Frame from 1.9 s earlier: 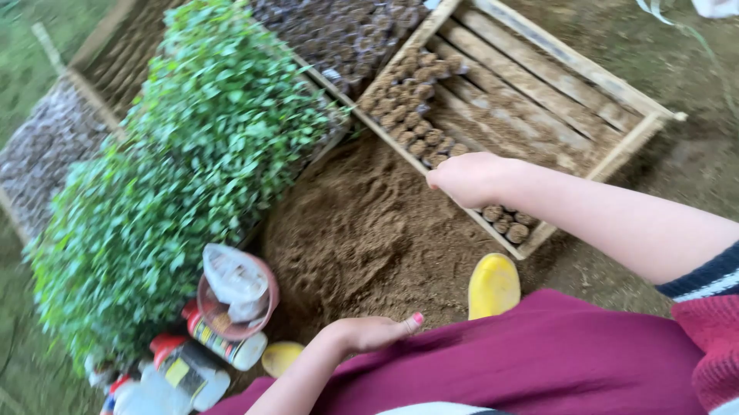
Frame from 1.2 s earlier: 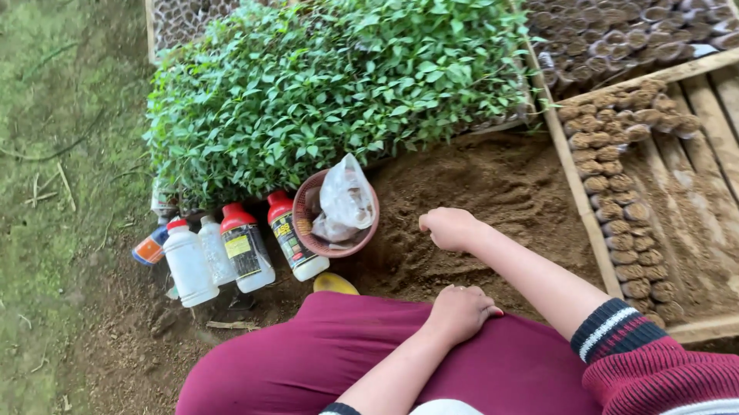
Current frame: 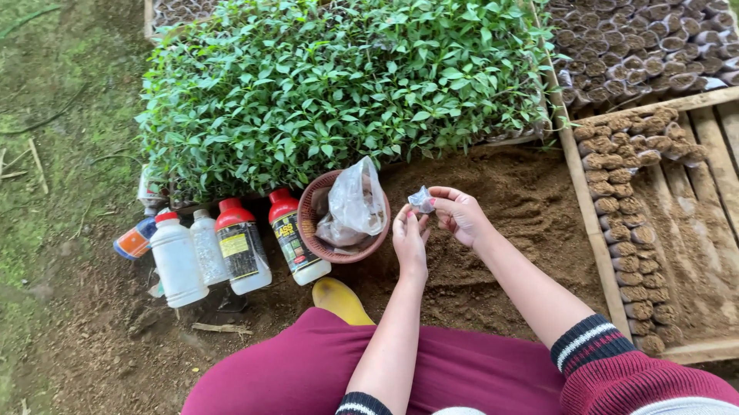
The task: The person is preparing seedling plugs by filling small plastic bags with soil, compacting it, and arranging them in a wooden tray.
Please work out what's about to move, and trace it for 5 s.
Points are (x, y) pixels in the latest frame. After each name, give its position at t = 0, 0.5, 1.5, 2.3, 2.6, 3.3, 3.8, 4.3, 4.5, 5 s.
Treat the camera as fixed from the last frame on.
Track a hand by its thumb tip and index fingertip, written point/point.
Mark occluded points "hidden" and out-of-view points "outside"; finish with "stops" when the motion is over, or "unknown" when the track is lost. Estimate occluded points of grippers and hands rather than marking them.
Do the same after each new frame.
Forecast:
small clear plastic seedling bag: (420, 199) (435, 208) (442, 208) (446, 211) (440, 214) stops
left hand: (410, 213)/(408, 206) (414, 201)/(426, 208) (436, 214)/(435, 212) (439, 212)/(439, 205) (433, 217)/(442, 207) (442, 227)/(444, 220) (445, 229)/(444, 219) (444, 226)/(447, 213) (443, 222)/(446, 206) (450, 223)/(453, 205)
right hand: (432, 201)/(431, 188) (440, 213)/(444, 190) (449, 210)/(449, 210) (451, 260)/(457, 246) (465, 217)/(465, 233) (473, 166)/(460, 184) (468, 168)/(455, 188) (465, 170)/(455, 193) (463, 171)/(458, 188) (449, 216)/(449, 209)

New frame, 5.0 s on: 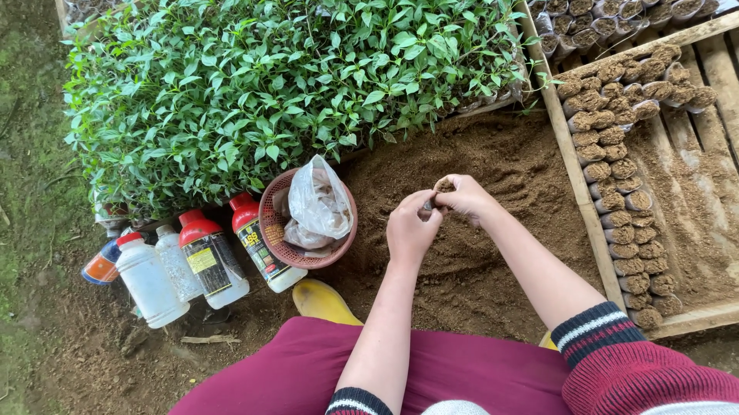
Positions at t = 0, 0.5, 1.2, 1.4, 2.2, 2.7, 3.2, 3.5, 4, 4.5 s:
small clear plastic seedling bag: (428, 206) (430, 211) (420, 214) (419, 213) (422, 215) (421, 212) (416, 211) (408, 210) stops
left hand: (433, 215)/(434, 194) (436, 220)/(433, 194) (426, 221)/(422, 206) (427, 222)/(422, 206) (433, 223)/(426, 203) (435, 222)/(426, 201) (432, 220)/(421, 199) (426, 216)/(410, 196) stops
right hand: (435, 201)/(434, 192) (436, 211)/(439, 199) (447, 192)/(434, 186) (451, 210)/(458, 191) (447, 209)/(435, 193) (433, 211)/(430, 193) (421, 211)/(424, 197) (434, 203)/(435, 191) (436, 214)/(429, 203) (431, 208)/(401, 199)

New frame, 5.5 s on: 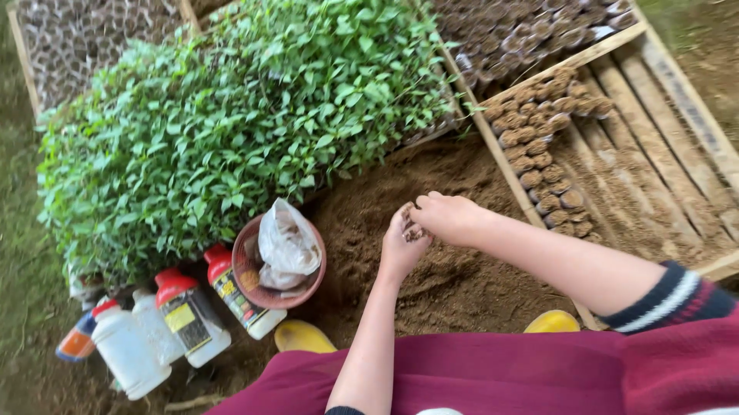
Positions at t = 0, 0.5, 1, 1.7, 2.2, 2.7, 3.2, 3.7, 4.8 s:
small clear plastic seedling bag: (413, 221) (554, 196) (522, 164) (530, 159) (546, 152) stops
small clear plastic seedling bag: hidden hidden hidden hidden hidden hidden (324, 243) (357, 260) (364, 263)
left hand: (430, 239)/(409, 206) (456, 286)/(461, 262) (483, 267)/(485, 252) (479, 261)/(484, 249) (428, 252)/(425, 267) (378, 292)/(379, 286) (321, 276)/(319, 269) (355, 266)/(338, 265) (356, 272)/(340, 269)
right hand: (440, 224)/(425, 219) (577, 198)/(563, 189) (550, 157)/(535, 151) (546, 146)/(536, 141) (423, 202)/(404, 202) (313, 238)/(305, 239) (352, 244)/(337, 242) (370, 254)/(364, 248) (369, 255)/(368, 247)

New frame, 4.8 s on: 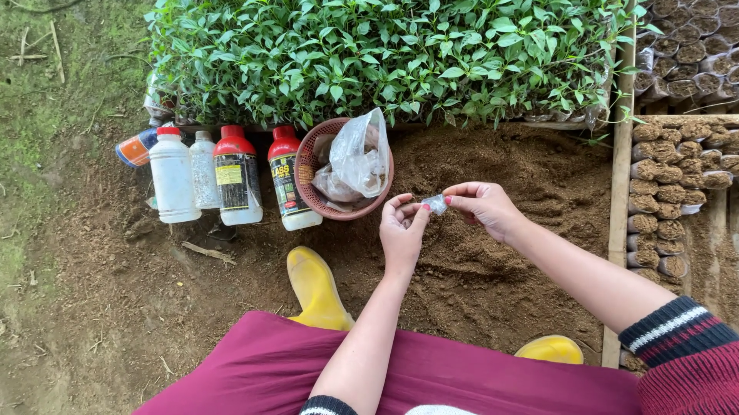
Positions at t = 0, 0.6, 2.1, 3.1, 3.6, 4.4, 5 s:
small clear plastic seedling bag: (435, 204) (439, 203) (410, 209) (429, 211) (427, 216) (425, 208) (421, 212)
left hand: (425, 208)/(409, 197) (425, 209)/(418, 207) (404, 215)/(408, 199) (418, 218)/(424, 205) (421, 224)/(427, 210) (420, 219)/(425, 197) (420, 222)/(424, 193)
right hand: (446, 199)/(448, 191) (451, 190)/(455, 183) (425, 220)/(414, 210) (452, 144)/(443, 168) (433, 146)/(425, 175) (439, 193)/(446, 201) (426, 216)/(435, 223)

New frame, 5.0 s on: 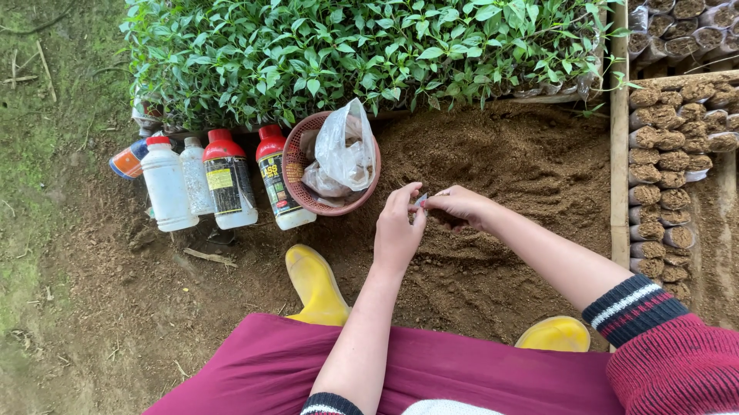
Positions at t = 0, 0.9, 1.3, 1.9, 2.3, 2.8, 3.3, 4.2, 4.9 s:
left hand: (418, 214)/(419, 184) (423, 213)/(423, 199) (413, 211)/(420, 209) (414, 213)/(422, 198) (419, 214)/(421, 197) (418, 213)/(418, 194) (422, 212)/(418, 194) (429, 217)/(416, 184) (429, 219)/(424, 203)
right hand: (425, 206)/(435, 212) (425, 200)/(432, 205) (427, 196)/(432, 201) (425, 201)/(431, 204) (424, 204)/(435, 208) (432, 173)/(438, 183) (432, 143)/(433, 167) (419, 202)/(428, 192) (417, 154)/(417, 183)

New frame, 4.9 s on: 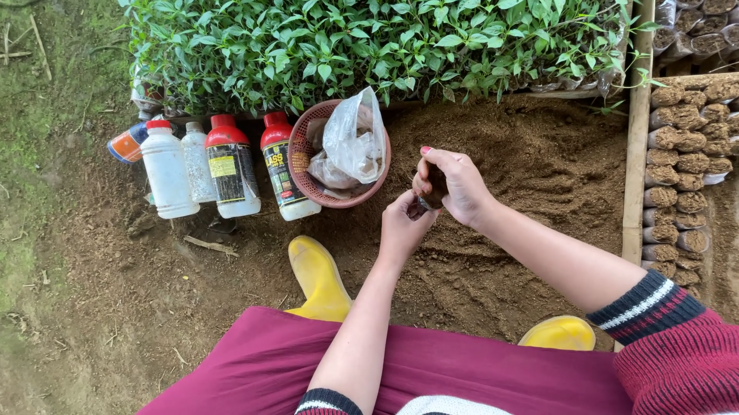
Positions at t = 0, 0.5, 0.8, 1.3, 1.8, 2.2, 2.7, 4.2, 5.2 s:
small clear plastic seedling bag: (420, 206) (422, 205) (422, 202) (420, 206) (397, 193) (405, 197) (413, 200) (420, 204) (411, 198)
left hand: (433, 213)/(429, 196) (439, 211)/(427, 191) (438, 210)/(423, 188) (436, 215)/(428, 187) (412, 195)/(400, 176) (423, 200)/(406, 183) (428, 208)/(416, 187) (439, 214)/(424, 188) (430, 200)/(414, 182)
right hand: (424, 146)/(423, 177) (428, 154)/(422, 177) (422, 181)/(412, 181) (427, 200)/(421, 185) (417, 236)/(397, 231) (462, 196)/(455, 196) (429, 193)/(428, 179) (428, 205)/(426, 191) (444, 204)/(441, 197)

